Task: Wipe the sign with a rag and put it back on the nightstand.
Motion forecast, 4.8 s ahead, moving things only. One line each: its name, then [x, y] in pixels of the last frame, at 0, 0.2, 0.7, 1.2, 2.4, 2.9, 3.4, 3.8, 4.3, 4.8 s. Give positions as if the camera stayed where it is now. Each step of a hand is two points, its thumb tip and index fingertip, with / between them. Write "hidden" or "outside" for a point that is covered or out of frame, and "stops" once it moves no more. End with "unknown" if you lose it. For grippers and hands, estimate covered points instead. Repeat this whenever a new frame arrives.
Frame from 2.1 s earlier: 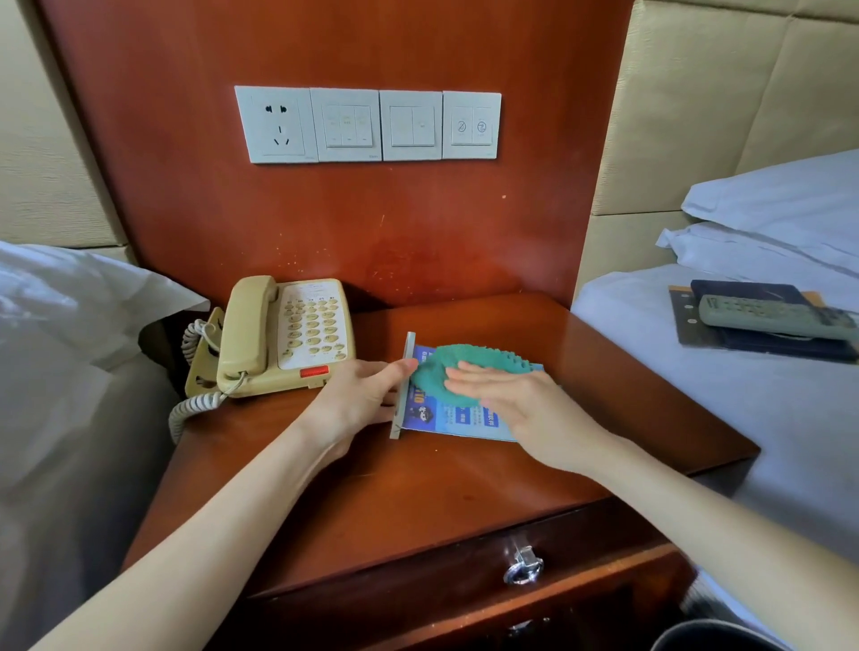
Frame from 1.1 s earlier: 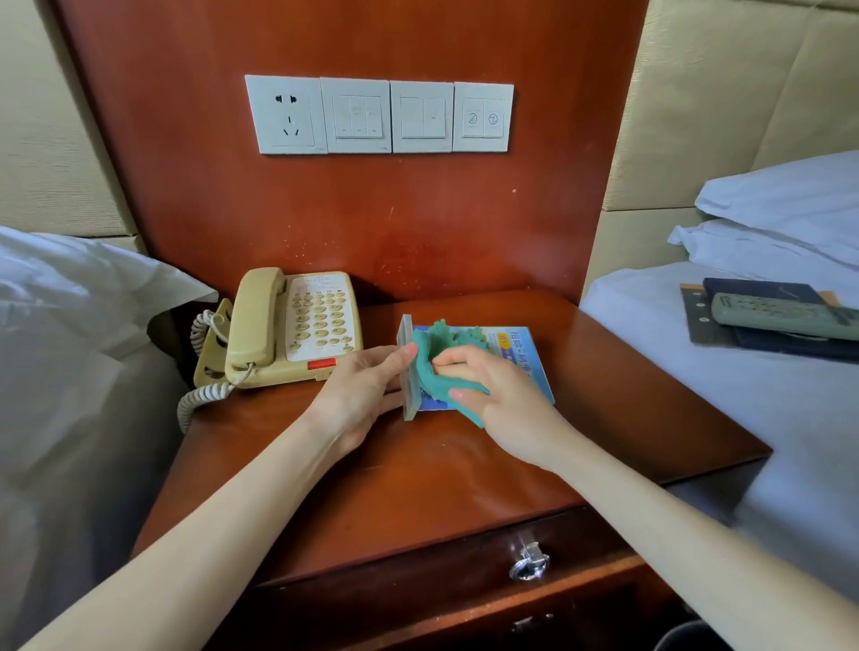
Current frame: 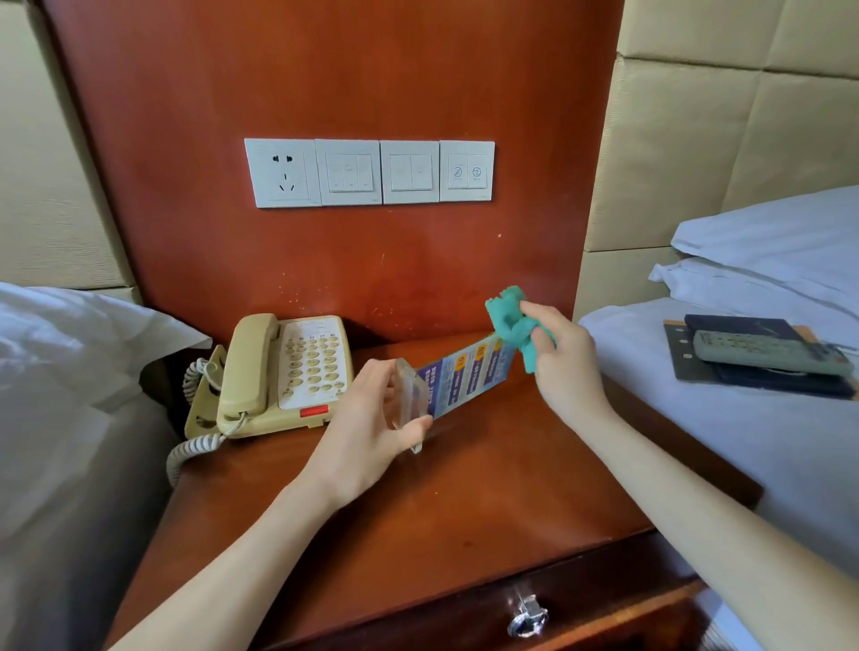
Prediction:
printed sign in acrylic stand: [459, 377] [449, 388] [468, 402] [484, 376] [409, 319] [453, 392] [433, 335] [435, 338] [376, 322] [358, 329]
teal rag: [513, 323] [482, 362] [512, 398] [555, 392] [442, 345] [422, 339] [448, 428] [466, 431] [453, 434] [466, 545]
left hand: [432, 414]/[417, 386] [433, 418]/[423, 369] [420, 434]/[441, 394] [430, 402]/[460, 369] [375, 360]/[378, 355] [428, 383]/[421, 366] [388, 365]/[385, 354] [390, 361]/[390, 363] [348, 348]/[343, 354] [335, 351]/[330, 357]
right hand: [540, 332]/[516, 301] [508, 374]/[472, 338] [539, 406]/[490, 385] [522, 359]/[515, 334] [453, 392]/[408, 373] [433, 337]/[426, 320] [430, 397]/[411, 371] [445, 385]/[422, 363] [471, 420]/[444, 409] [491, 501]/[480, 531]

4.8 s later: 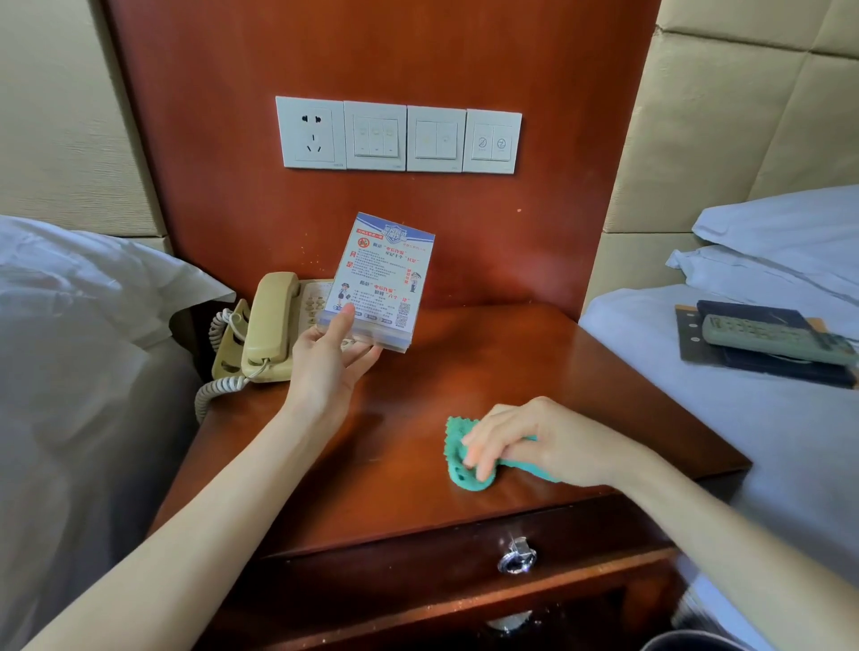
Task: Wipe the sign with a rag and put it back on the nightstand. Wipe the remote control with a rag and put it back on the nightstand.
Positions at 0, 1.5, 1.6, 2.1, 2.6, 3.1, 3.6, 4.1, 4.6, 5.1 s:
printed sign in acrylic stand: [380, 281] [426, 248] [424, 263] [393, 271] stops
teal rag: [470, 458] [565, 412] stops
grey remote control: [777, 340] [777, 340] [777, 340] [777, 340] [777, 340] [777, 340] [777, 340] [777, 340] [811, 330] [821, 333]
left hand: [354, 307]/[348, 314] [362, 307]/[361, 275] [359, 318]/[366, 293] [350, 314]/[359, 302] [350, 318]/[358, 308] [361, 320]/[376, 314] [423, 302]/[449, 303] [601, 284]/[610, 284] [720, 341]/[699, 297] [716, 343]/[716, 311]
right hand: [491, 452]/[480, 476] [447, 262]/[439, 247] [449, 269]/[435, 255] [419, 273]/[403, 260] [437, 274]/[430, 256] [478, 250]/[460, 245] [605, 289]/[583, 290] [769, 303]/[754, 299] [805, 360]/[820, 323] [829, 359]/[844, 325]

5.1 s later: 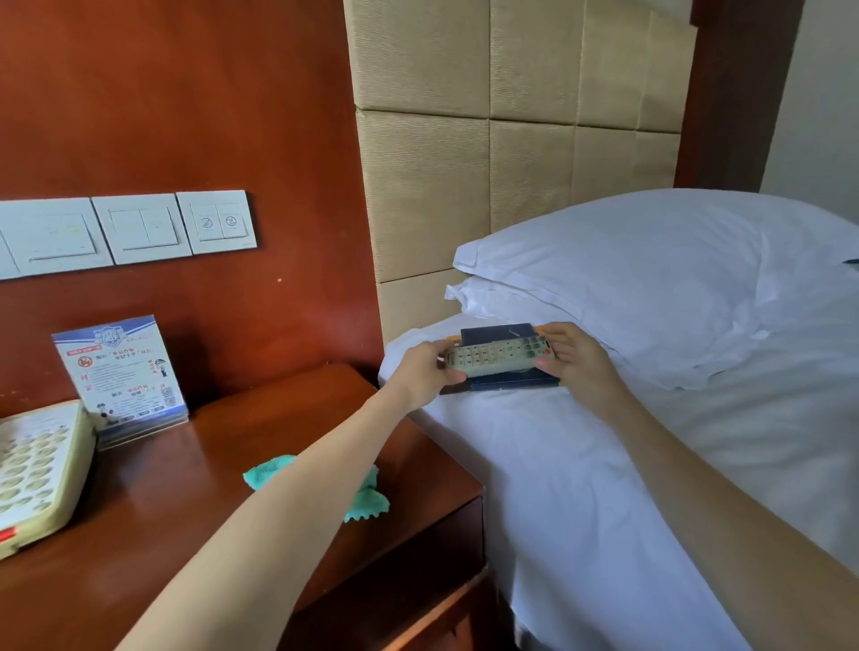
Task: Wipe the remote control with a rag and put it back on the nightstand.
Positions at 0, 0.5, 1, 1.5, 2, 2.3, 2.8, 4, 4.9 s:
teal rag: [356, 494] [356, 494] [356, 494] [356, 494] [309, 475] [281, 411] [213, 399] [200, 408] [200, 410]
grey remote control: [497, 356] [377, 380] [196, 426] [140, 439] [124, 453] [121, 461] [145, 467] [141, 473] [144, 475]
left hand: [459, 373]/[457, 342] [340, 420]/[338, 371] [132, 452]/[175, 460] [85, 436]/[149, 459] [77, 462]/[134, 461] [78, 453]/[128, 459] [96, 456]/[144, 448] [92, 461]/[141, 450] [93, 462]/[145, 453]
right hand: [535, 366]/[539, 334] [424, 389]/[436, 344] [218, 375]/[251, 375] [203, 437]/[215, 399] [297, 487]/[268, 474] [260, 413]/[236, 401] [213, 410]/[186, 387] [199, 434]/[176, 430] [193, 438]/[171, 430]

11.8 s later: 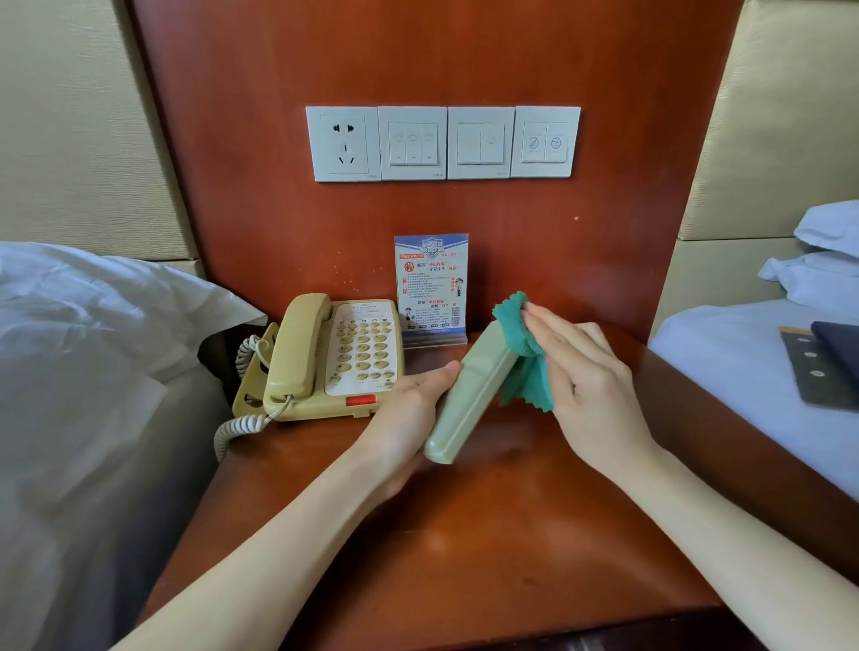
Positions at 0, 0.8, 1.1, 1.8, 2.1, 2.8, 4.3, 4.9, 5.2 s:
teal rag: [523, 353] [472, 398] [530, 367] [524, 374] [497, 367] [484, 362] [517, 401] [541, 366] [520, 372]
grey remote control: [474, 389] [409, 356] [413, 350] [476, 401] [463, 391] [451, 383] [427, 345] [448, 413] [486, 425]
left hand: [463, 363]/[492, 388] [398, 329]/[440, 348] [427, 337]/[441, 338] [474, 367]/[495, 390] [453, 356]/[485, 374] [447, 343]/[479, 368] [454, 348]/[446, 327] [463, 356]/[471, 365] [468, 349]/[516, 368]
right hand: [548, 355]/[530, 303] [514, 393]/[476, 367] [553, 348]/[536, 310] [535, 361]/[517, 319] [512, 375]/[495, 329] [523, 365]/[492, 340] [522, 364]/[510, 333] [558, 339]/[548, 308] [527, 363]/[508, 331]

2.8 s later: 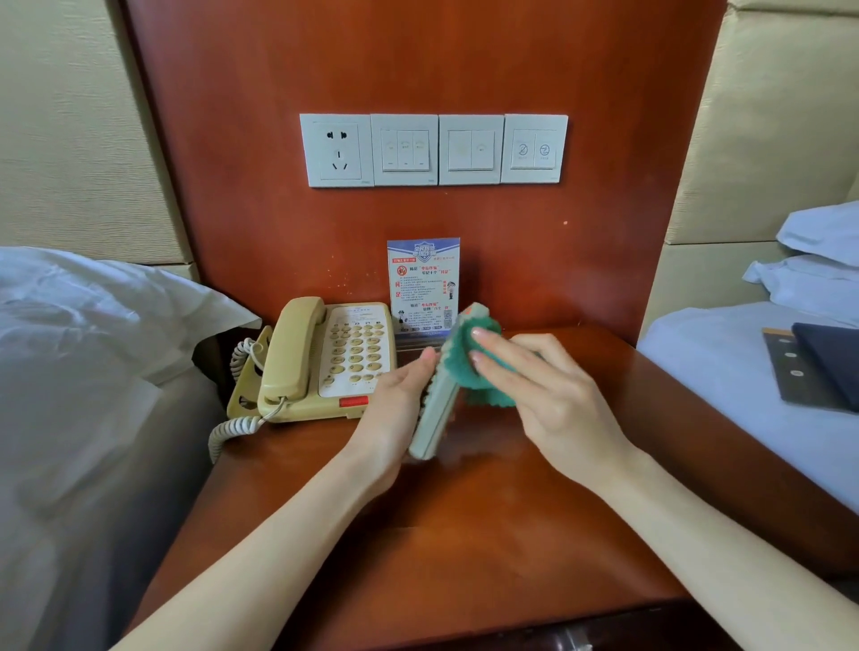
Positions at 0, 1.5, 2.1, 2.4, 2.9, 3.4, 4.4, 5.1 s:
teal rag: [474, 364] [505, 401] [530, 367] [508, 373] [457, 414] [445, 428] [488, 461] [547, 478]
grey remote control: [442, 384] [418, 347] [439, 414] [476, 425] [430, 406] [390, 374] [401, 388] [408, 401]
left hand: [437, 345]/[469, 369] [444, 350]/[437, 329] [453, 358]/[461, 366] [458, 351]/[505, 369] [397, 337]/[452, 346] [341, 332]/[398, 331] [370, 332]/[418, 353] [383, 339]/[426, 361]
right hand: [511, 366]/[481, 342] [510, 365]/[498, 335] [545, 340]/[535, 311] [515, 364]/[497, 334] [469, 414]/[435, 408] [472, 422]/[438, 429] [518, 481]/[482, 461] [589, 500]/[542, 488]

